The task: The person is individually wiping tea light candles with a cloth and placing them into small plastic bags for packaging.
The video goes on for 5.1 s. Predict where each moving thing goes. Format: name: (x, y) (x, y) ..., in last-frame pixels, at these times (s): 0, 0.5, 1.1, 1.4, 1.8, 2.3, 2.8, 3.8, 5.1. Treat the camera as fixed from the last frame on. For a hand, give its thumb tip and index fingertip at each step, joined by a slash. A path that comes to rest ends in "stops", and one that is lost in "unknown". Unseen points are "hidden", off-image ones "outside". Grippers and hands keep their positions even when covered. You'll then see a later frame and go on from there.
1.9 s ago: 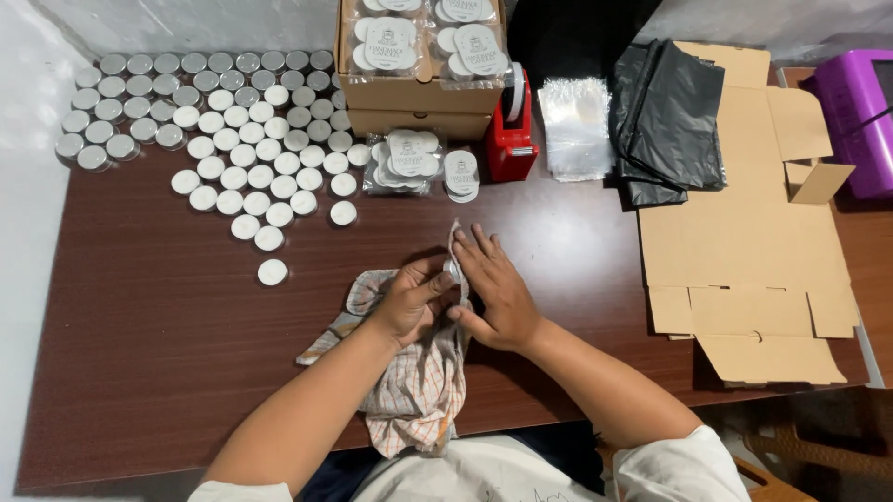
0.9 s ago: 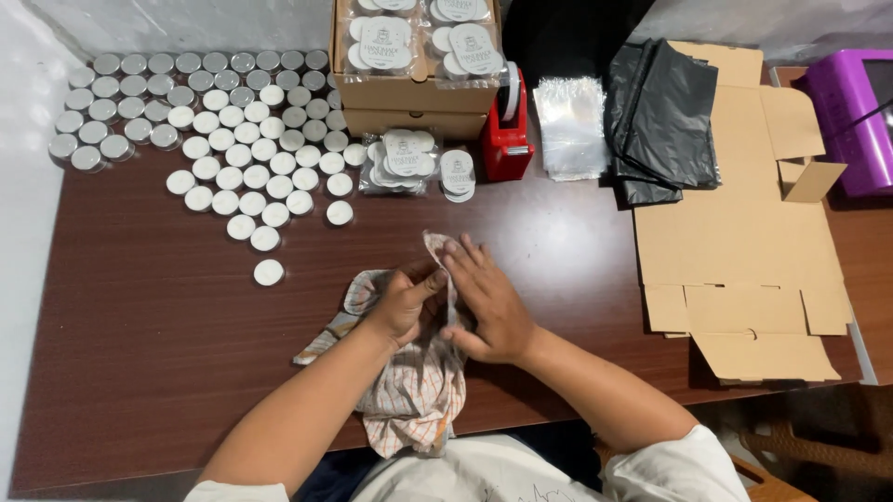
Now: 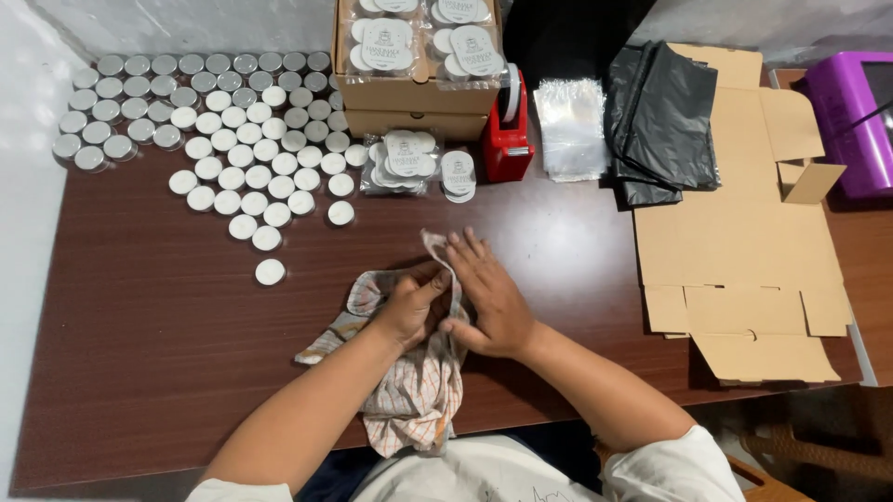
tea light candle in metal cup: (444, 278) (434, 261) (430, 265) (423, 258) (425, 249) (444, 266) (457, 278) (443, 263) (456, 277)
left hand: (457, 258)/(460, 263) (435, 254)/(437, 260) (433, 257)/(440, 261) (428, 246)/(431, 258) (410, 250)/(425, 236) (440, 275)/(450, 250) (468, 291)/(467, 268) (444, 272)/(449, 249) (461, 281)/(467, 266)
right hand: (440, 329)/(446, 249) (443, 324)/(448, 250) (438, 332)/(441, 255) (436, 336)/(439, 258) (469, 276)/(454, 270) (501, 259)/(512, 260) (480, 268)/(459, 263) (462, 291)/(453, 278) (473, 275)/(464, 270)

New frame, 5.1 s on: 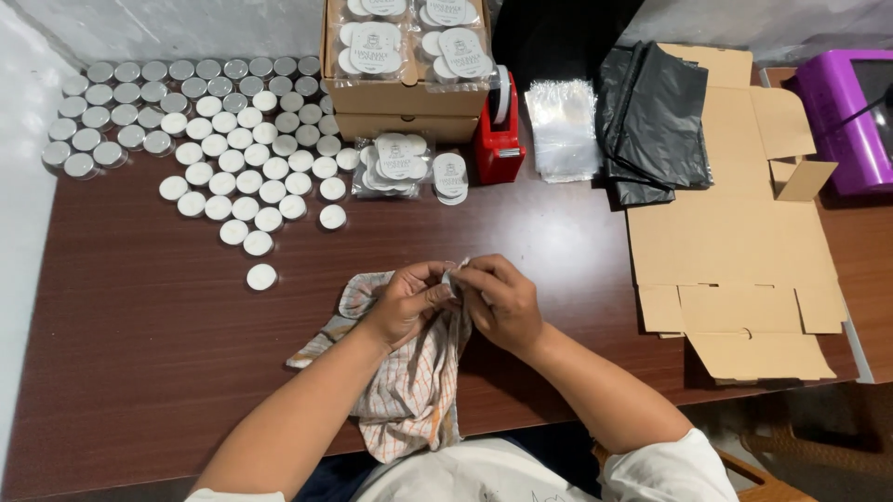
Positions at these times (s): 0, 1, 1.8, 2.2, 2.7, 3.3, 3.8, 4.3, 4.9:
tea light candle in metal cup: (449, 280) (434, 290) stops
left hand: (454, 284)/(461, 270) (418, 266)/(438, 283) (423, 264)/(439, 288) (431, 267)/(451, 270) (426, 265)/(453, 273) (423, 256)/(448, 284) (423, 262)/(445, 284) (425, 259)/(444, 288) (418, 255)/(440, 302)
right hand: (465, 278)/(456, 274) (450, 288)/(445, 282) (442, 302)/(436, 307) (441, 293)/(431, 296) (444, 290)/(439, 288) (432, 313)/(427, 316) (434, 312)/(428, 310) stops

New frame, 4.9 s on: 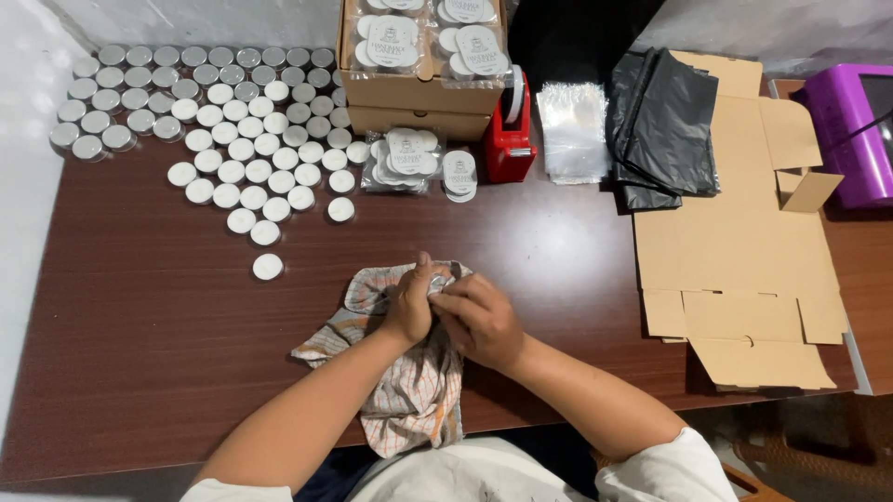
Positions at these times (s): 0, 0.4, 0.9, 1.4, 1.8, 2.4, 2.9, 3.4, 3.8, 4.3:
tea light candle in metal cup: (438, 284) (439, 276) (451, 263) (452, 266) (455, 278) (450, 280) (448, 275) (446, 270) (437, 258) (437, 254)
left hand: (425, 249)/(444, 298) (421, 248)/(449, 271) (444, 258)/(451, 244) (459, 279)/(453, 249) (469, 293)/(462, 257) (466, 294)/(461, 248) (464, 295)/(457, 249) (463, 291)/(455, 244) (446, 257)/(449, 240) (430, 247)/(443, 248)
right hand: (437, 302)/(432, 299) (461, 271)/(451, 266) (471, 265)/(465, 257) (473, 268)/(465, 260) (467, 284)/(458, 287) (457, 285)/(449, 285) (462, 298)/(450, 274) (456, 308)/(447, 264) (439, 316)/(441, 257) (439, 321)/(440, 264)

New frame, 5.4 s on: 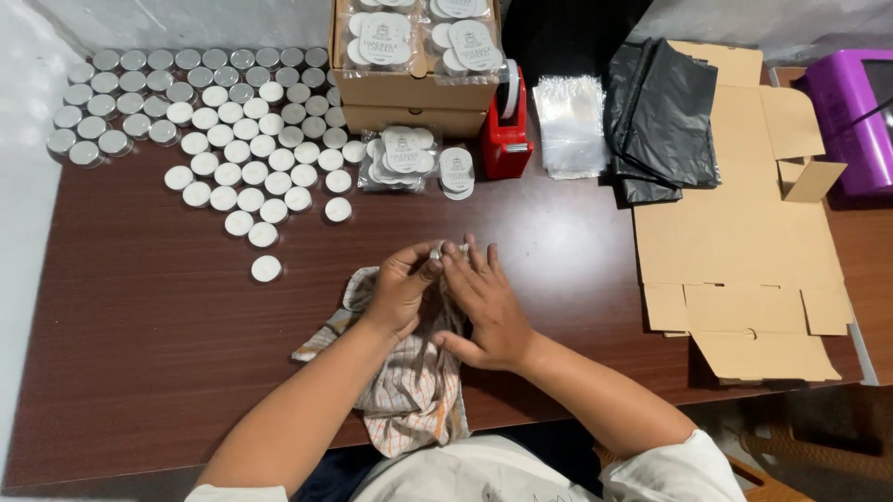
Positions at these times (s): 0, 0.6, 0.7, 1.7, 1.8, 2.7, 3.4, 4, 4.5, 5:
tea light candle in metal cup: (437, 255) (437, 255) (439, 262) (448, 268) (440, 264) (448, 271) (443, 261) (449, 269) (441, 271) (439, 300)
left hand: (444, 257)/(444, 245) (452, 258)/(452, 248) (455, 263)/(453, 253) (452, 259)/(459, 262) (450, 252)/(455, 252) (453, 266)/(456, 273) (445, 265)/(447, 243) (466, 272)/(463, 265) (457, 270)/(449, 244) (451, 309)/(446, 241)
right hand: (430, 340)/(441, 257) (431, 341)/(442, 254) (436, 328)/(446, 246) (431, 321)/(452, 235) (426, 344)/(442, 256) (444, 301)/(453, 238) (493, 251)/(493, 242) (466, 273)/(458, 243) (455, 300)/(452, 250) (459, 310)/(441, 281)

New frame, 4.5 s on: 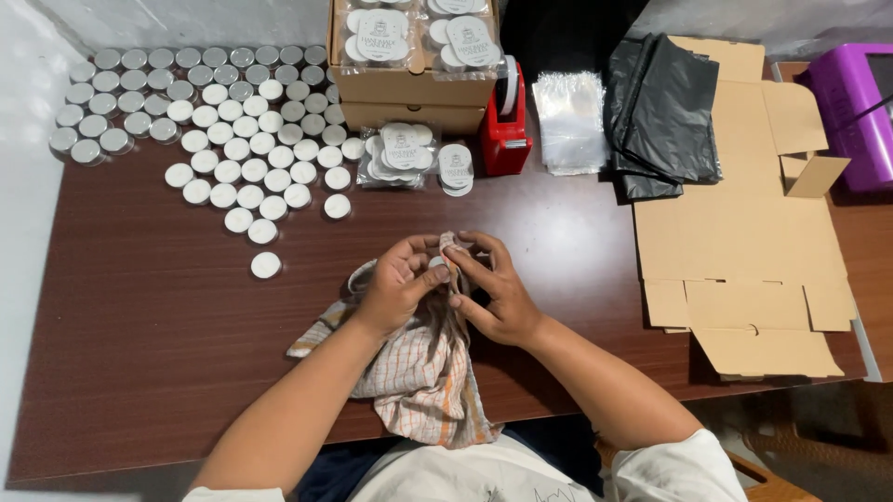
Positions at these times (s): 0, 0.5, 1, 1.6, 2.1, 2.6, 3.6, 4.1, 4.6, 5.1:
tea light candle in metal cup: (438, 266) (436, 295) (444, 292) (440, 273) (447, 265) (437, 255) (423, 251) (441, 270) (428, 256) (412, 267)
left hand: (454, 265)/(446, 239) (448, 304)/(443, 236) (454, 296)/(445, 238) (449, 274)/(437, 230) (448, 267)/(444, 239) (435, 255)/(442, 231) (426, 251)/(431, 233) (451, 269)/(452, 257) (424, 251)/(432, 239) (407, 246)/(430, 264)
right hand: (452, 295)/(448, 245) (456, 305)/(438, 276) (464, 290)/(456, 278) (478, 273)/(469, 270) (473, 264)/(464, 251) (437, 301)/(437, 259) (427, 331)/(431, 261) (430, 314)/(442, 237) (428, 327)/(438, 253) (409, 352)/(406, 283)

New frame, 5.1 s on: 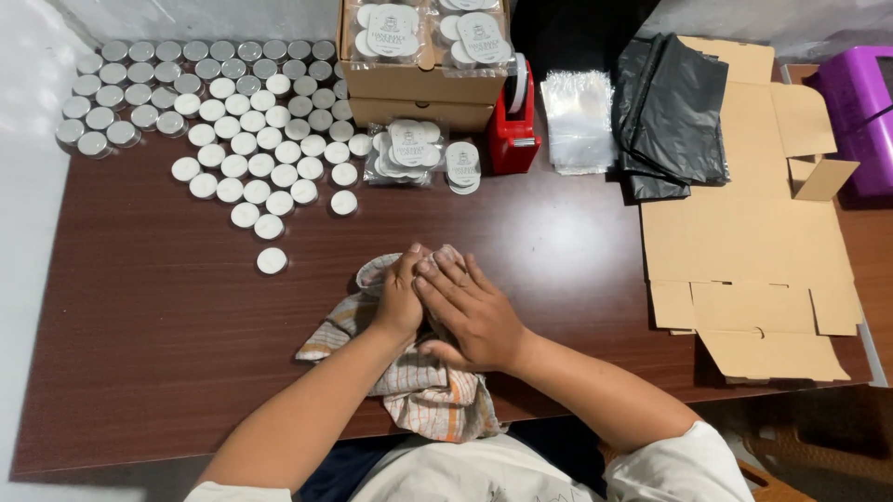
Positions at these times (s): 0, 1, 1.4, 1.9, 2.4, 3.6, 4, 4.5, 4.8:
checked cloth with orange stripes: (419, 363) (418, 362) (417, 361) (418, 359) (418, 360) (422, 356) (425, 355) (426, 354) (435, 338)
tea light candle in metal cup: (420, 265) (421, 267) (426, 272) (433, 278) hidden (424, 262) (453, 265) (482, 261) (600, 199)
left hand: (415, 243)/(437, 262) (420, 244)/(439, 262) (422, 250)/(449, 266) (427, 248)/(449, 253) (417, 253)/(437, 267) (416, 230)/(441, 262) (458, 256)/(463, 264) (460, 264)/(466, 256) (473, 281)/(468, 269)
right hand: (417, 350)/(415, 281) (423, 341)/(421, 271) (415, 345)/(419, 264) (430, 332)/(437, 251) (422, 366)/(420, 278) (467, 279)/(456, 253) (449, 294)/(452, 255) (473, 275)/(481, 244) (589, 207)/(610, 194)

